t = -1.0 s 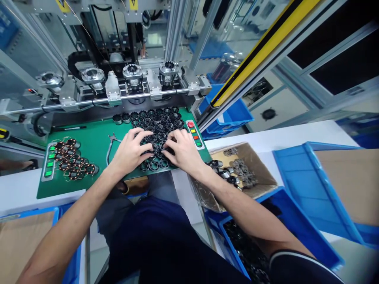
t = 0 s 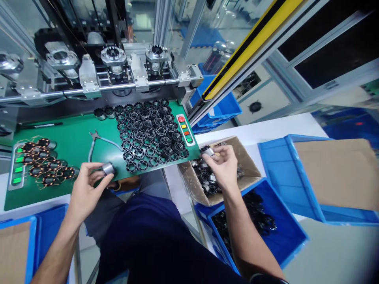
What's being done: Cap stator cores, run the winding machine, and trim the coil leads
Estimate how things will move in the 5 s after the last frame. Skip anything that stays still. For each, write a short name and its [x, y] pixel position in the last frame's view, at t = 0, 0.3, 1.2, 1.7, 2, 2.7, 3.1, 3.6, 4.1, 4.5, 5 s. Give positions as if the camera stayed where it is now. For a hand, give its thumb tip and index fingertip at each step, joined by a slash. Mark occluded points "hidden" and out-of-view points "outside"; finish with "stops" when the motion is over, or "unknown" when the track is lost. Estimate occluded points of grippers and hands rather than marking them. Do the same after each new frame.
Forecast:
black-capped stator core: [108, 169] [105, 168] [18, 127] outside outside [11, 69] [6, 71] outside outside stops
black-capped stator core: [207, 151] [210, 151] [183, 116] [56, 48] [67, 57] [62, 65] [59, 67] [61, 61] stops
copper-wound stator: [68, 173] [68, 173] [68, 173] [68, 173] [68, 173] [68, 173] [68, 173] [68, 173] [68, 173] [65, 176] [119, 232]
left hand: [112, 174]/[103, 164] [107, 174]/[102, 165] [31, 133]/[11, 114] outside outside [29, 90]/[5, 62] [6, 83]/[3, 65] outside [69, 188]/[59, 181] [72, 184]/[65, 185] [123, 234]/[111, 221]
right hand: [200, 152]/[208, 147] [202, 154]/[210, 146] [174, 125]/[175, 110] [59, 64]/[46, 48] [61, 70]/[62, 57] [70, 92]/[54, 63] [61, 88]/[49, 61] [119, 67]/[112, 35] [189, 107]/[196, 71] [187, 147]/[191, 140] [163, 204]/[161, 184]

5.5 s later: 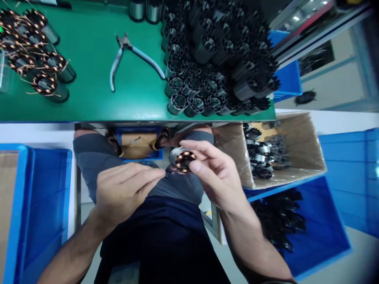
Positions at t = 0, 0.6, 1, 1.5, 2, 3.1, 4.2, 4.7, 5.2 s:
copper-wound stator: [182, 160] [180, 165] [173, 174] [182, 169] [166, 179] [159, 175] [171, 192] [171, 186] [175, 186]
left hand: [157, 173]/[162, 176] [164, 165]/[163, 171] [170, 171]/[169, 172] [171, 189]/[156, 155] [168, 179]/[170, 170] [172, 171]/[163, 166] [174, 198]/[183, 184] [172, 193]/[180, 180] [175, 191]/[181, 178]
right hand: [187, 164]/[183, 144] [185, 167]/[175, 151] [172, 176]/[165, 164] [184, 176]/[187, 147] [174, 166]/[181, 166] [161, 172]/[161, 166] [193, 200]/[190, 182] [184, 195]/[213, 195] [190, 193]/[214, 198]

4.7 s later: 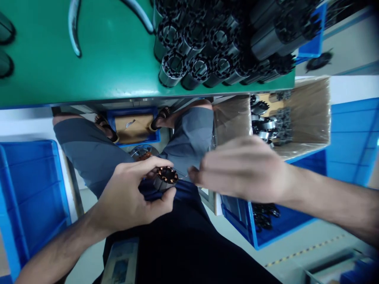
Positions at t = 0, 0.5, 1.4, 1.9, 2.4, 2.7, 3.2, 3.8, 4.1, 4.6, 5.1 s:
copper-wound stator: [165, 177] [170, 178] [163, 181] [49, 59] [40, 20] stops
copper-wound stator: [5, 64] [5, 64] [5, 64] outside outside [97, 139] [156, 154] [169, 148] [169, 160] [169, 162] [160, 179]
left hand: [167, 185]/[176, 171] [170, 182]/[177, 168] [159, 184]/[163, 185] [45, 54]/[31, 51] outside [101, 141]/[30, 122] [131, 167]/[142, 173] [150, 152]/[150, 159] [155, 157]/[154, 155] [168, 185]/[143, 149] [170, 174]/[165, 166]
right hand: [180, 191]/[214, 187] [187, 185]/[214, 189] [189, 185]/[204, 178] [169, 188]/[169, 186] [170, 174]/[156, 166] [158, 170]/[151, 142] [155, 151]/[150, 135] [169, 153]/[162, 133] [169, 165]/[161, 146] [172, 170]/[169, 136] [182, 151]/[186, 155]

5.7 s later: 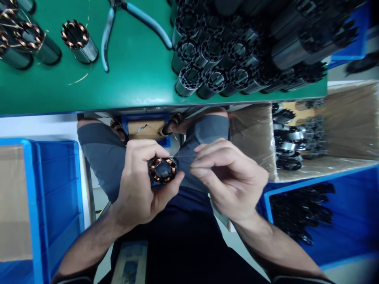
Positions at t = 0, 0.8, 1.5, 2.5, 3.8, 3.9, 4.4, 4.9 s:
copper-wound stator: [163, 170] [167, 183] [181, 185] [174, 176] [129, 72] stops
copper-wound stator: [39, 43] [39, 43] hidden hidden [32, 65] [92, 122] [180, 169] [205, 152]
left hand: [180, 168]/[171, 157] [174, 163]/[180, 177] [177, 188]/[188, 183] [177, 179]/[185, 172] [38, 64]/[23, 61] [104, 126]/[32, 57] [164, 180]/[171, 185] [161, 164]/[162, 168]
right hand: [184, 166]/[188, 169] [181, 183]/[183, 185] [198, 191]/[195, 185] [206, 195]/[225, 179] [174, 185]/[176, 192] [185, 170]/[183, 170] [182, 177]/[167, 156] [213, 156]/[201, 137]

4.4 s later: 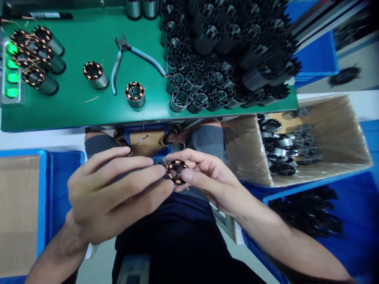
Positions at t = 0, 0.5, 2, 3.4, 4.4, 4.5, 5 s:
copper-wound stator: [176, 172] [198, 157] [176, 180] [170, 176] [175, 185] stops
left hand: [163, 181]/[168, 183] [161, 170]/[163, 174] [189, 191]/[177, 163] [177, 170]/[171, 163] [180, 191]/[182, 185] [182, 195]/[186, 186] [177, 190]/[186, 183]
right hand: [177, 176]/[166, 160] [199, 158]/[193, 145] [168, 186]/[173, 166] [174, 171]/[172, 166] [183, 190]/[188, 188] [191, 195]/[193, 183] [184, 199]/[211, 199]

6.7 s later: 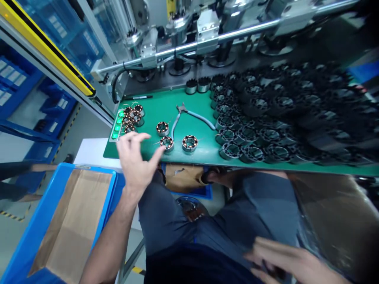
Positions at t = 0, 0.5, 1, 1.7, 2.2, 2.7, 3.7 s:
copper-wound stator: [129, 129] [158, 163] [229, 210] [235, 211] [229, 217] [220, 218] [216, 212]
left hand: [156, 144]/[147, 137] [165, 165]/[149, 152] [205, 214]/[215, 223] [217, 208]/[215, 211] [213, 203]/[213, 211] [232, 232]/[225, 194] [229, 215]/[217, 201]

